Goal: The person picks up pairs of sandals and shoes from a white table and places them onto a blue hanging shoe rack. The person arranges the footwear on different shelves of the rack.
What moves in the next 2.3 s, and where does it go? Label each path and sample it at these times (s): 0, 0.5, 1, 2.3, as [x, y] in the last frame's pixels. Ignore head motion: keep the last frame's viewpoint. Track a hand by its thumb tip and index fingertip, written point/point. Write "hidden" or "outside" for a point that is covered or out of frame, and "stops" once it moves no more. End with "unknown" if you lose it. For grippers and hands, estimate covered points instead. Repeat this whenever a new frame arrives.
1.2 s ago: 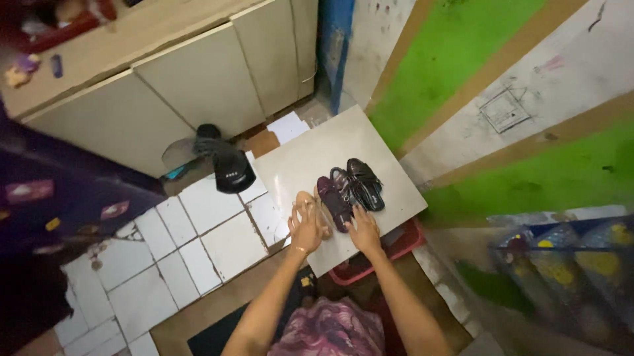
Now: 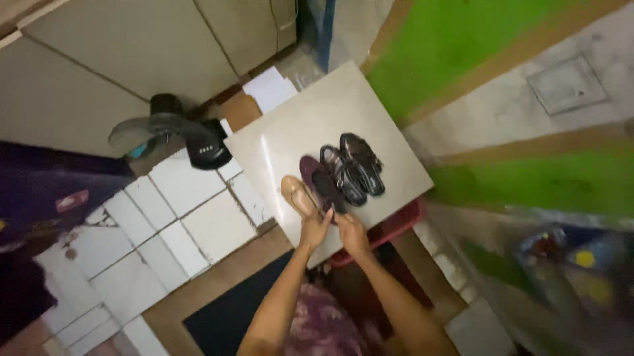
purple flat shoe: [322, 185] [356, 244] [437, 262] outside
left hand: [333, 209]/[324, 208] [357, 273]/[342, 245] [414, 310]/[417, 273] outside
right hand: [338, 219]/[334, 218] [374, 272]/[376, 263] [425, 290]/[434, 277] outside

